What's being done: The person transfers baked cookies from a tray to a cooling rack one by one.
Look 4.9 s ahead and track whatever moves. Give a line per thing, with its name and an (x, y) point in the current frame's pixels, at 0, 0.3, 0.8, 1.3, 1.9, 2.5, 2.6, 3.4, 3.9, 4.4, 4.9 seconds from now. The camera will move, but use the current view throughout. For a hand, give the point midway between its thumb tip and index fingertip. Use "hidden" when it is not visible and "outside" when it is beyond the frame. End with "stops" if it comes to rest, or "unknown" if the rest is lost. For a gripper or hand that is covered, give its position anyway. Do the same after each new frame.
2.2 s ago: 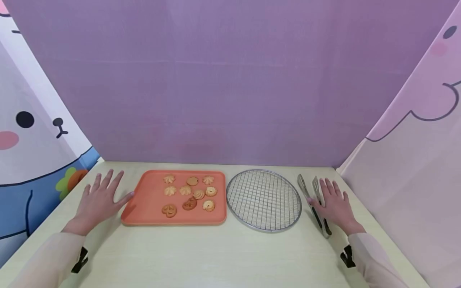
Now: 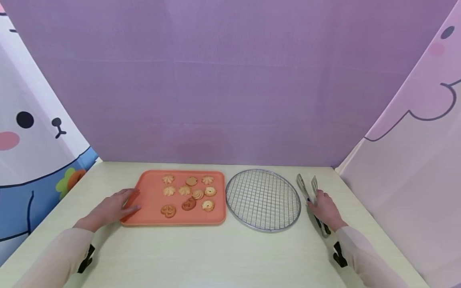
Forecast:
metal tongs with black grips: (313, 202) (313, 202) (314, 201) (314, 193) (306, 187) (294, 185) (292, 185) (264, 191) (249, 197) (241, 203) (238, 204)
right hand: (313, 198) (313, 198) (315, 199) (315, 192) (306, 186) (292, 184) (289, 184) (263, 192) (248, 199) (240, 204) (237, 206)

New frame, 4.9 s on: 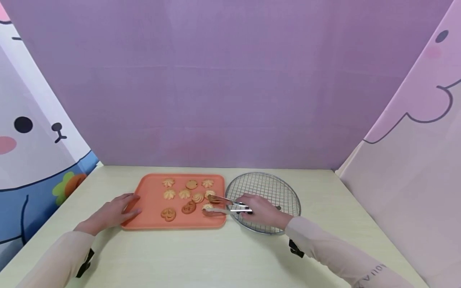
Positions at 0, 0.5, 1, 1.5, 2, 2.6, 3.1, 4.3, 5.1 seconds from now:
metal tongs with black grips: (238, 207) (237, 207) (237, 207) (237, 206) (235, 206) (237, 203) (247, 197) (265, 185) (266, 186)
round swirl butter cookie: (207, 208) (207, 208) (207, 208) (208, 207) (207, 206) (209, 202) (220, 194) (242, 181) (242, 184)
right hand: (237, 209) (235, 208) (235, 208) (235, 207) (233, 207) (235, 204) (246, 198) (264, 187) (265, 187)

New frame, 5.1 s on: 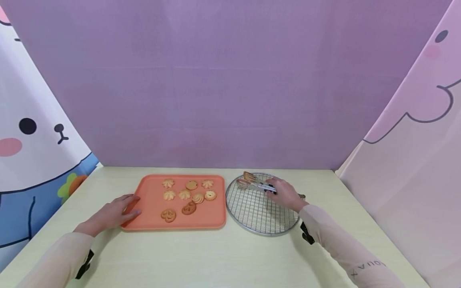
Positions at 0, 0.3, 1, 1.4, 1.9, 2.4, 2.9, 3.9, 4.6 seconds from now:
metal tongs with black grips: (266, 186) (263, 185) (246, 191) (239, 194) (235, 195) (234, 194) (234, 194) (239, 190) (256, 187)
round swirl butter cookie: (210, 195) (210, 195) (210, 195) (210, 195) (210, 195) (209, 193) (209, 193) (214, 188) (231, 182)
right hand: (264, 187) (262, 186) (245, 191) (238, 196) (234, 196) (233, 196) (233, 196) (239, 192) (256, 187)

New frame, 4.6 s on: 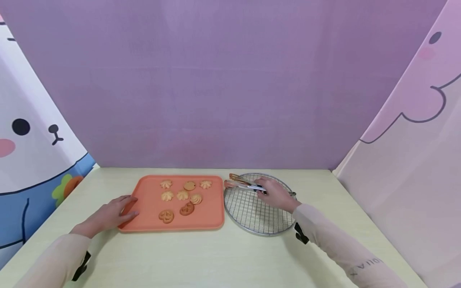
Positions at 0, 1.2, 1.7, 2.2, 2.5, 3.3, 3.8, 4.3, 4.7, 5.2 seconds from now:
metal tongs with black grips: (254, 187) (275, 186) (275, 187) (277, 186) (275, 185) (253, 188) (241, 187) (232, 185) (228, 185) (226, 185)
round swirl butter cookie: (230, 182) (252, 181) (252, 183) (252, 184) (252, 184) hidden hidden hidden hidden hidden
right hand: (254, 187) (275, 187) (275, 188) (276, 187) (274, 185) (252, 188) (241, 187) (232, 186) (228, 187) (226, 186)

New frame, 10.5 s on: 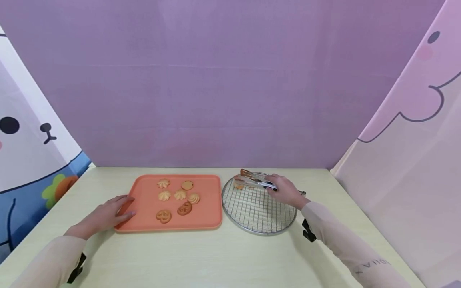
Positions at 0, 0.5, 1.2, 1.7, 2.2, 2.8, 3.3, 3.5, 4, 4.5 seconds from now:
metal tongs with black grips: (265, 183) (281, 184) (290, 187) (290, 188) (289, 186) (275, 188) (260, 192) (253, 193) (238, 195) (226, 196)
star-shaped piped cookie: (240, 178) (256, 178) (265, 182) stops
right hand: (264, 184) (280, 185) (289, 188) (288, 190) (287, 188) (274, 188) (258, 191) (251, 193) (236, 195) (225, 198)

